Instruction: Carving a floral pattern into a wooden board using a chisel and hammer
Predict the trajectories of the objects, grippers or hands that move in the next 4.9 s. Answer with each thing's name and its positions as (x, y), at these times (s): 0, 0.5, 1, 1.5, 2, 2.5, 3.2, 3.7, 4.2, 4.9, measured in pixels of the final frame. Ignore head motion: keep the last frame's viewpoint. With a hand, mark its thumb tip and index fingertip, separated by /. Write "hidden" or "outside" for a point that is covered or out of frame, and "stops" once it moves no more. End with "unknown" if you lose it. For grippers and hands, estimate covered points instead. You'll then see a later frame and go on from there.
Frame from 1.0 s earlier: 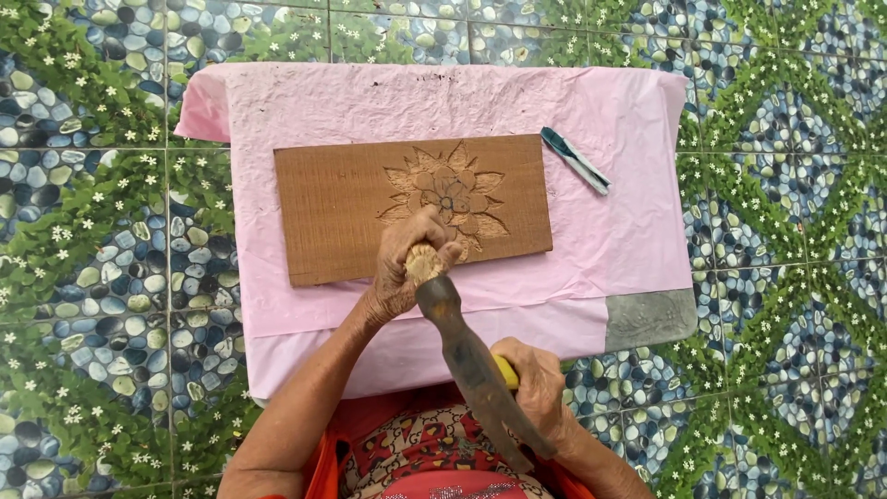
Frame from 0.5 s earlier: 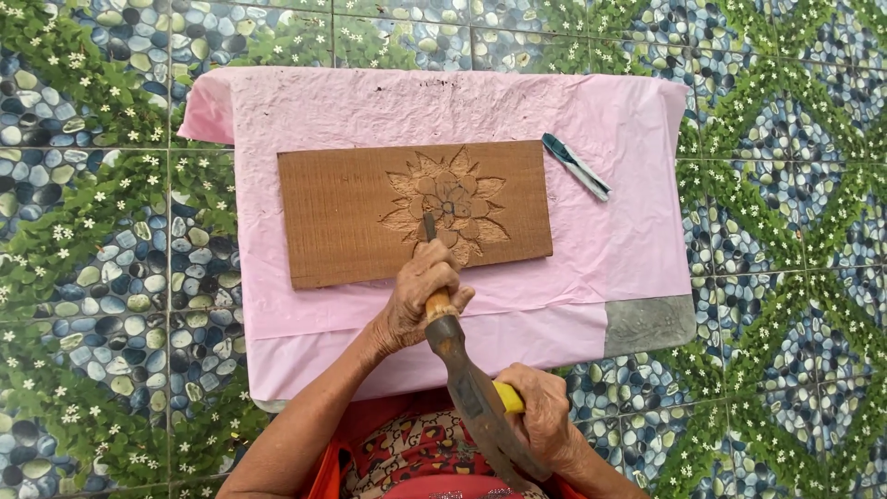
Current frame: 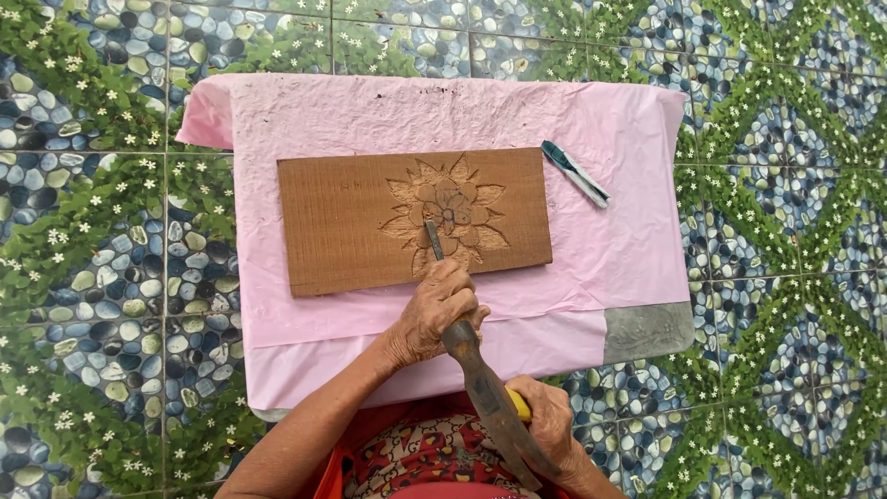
wooden-handled chisel: (445, 279) (464, 279) (465, 279) (465, 280) (462, 278) (457, 275) (457, 276) (458, 273) (458, 268) (457, 264)
claw hammer with yellow handle: (492, 402) (537, 386) (542, 381) (568, 417) (542, 389) (534, 380) (531, 388) (530, 412) (533, 401) (527, 415)
left hand: (488, 304)/(470, 310) (501, 279)/(485, 284) (503, 279)/(487, 289) (500, 277)/(484, 292) (496, 275)/(480, 288) (494, 272)/(475, 286) (491, 269)/(474, 281) (490, 265)/(472, 279) (490, 261)/(471, 274) (492, 260)/(472, 267)
right hand: (497, 406)/(505, 388) (523, 398)/(528, 391) (525, 373)/(532, 404) (537, 410)/(543, 399) (522, 383)/(536, 394) (535, 406)/(545, 424) (533, 393)/(540, 379) (527, 396)/(538, 397) (546, 388)/(543, 389) (528, 390)/(534, 398)

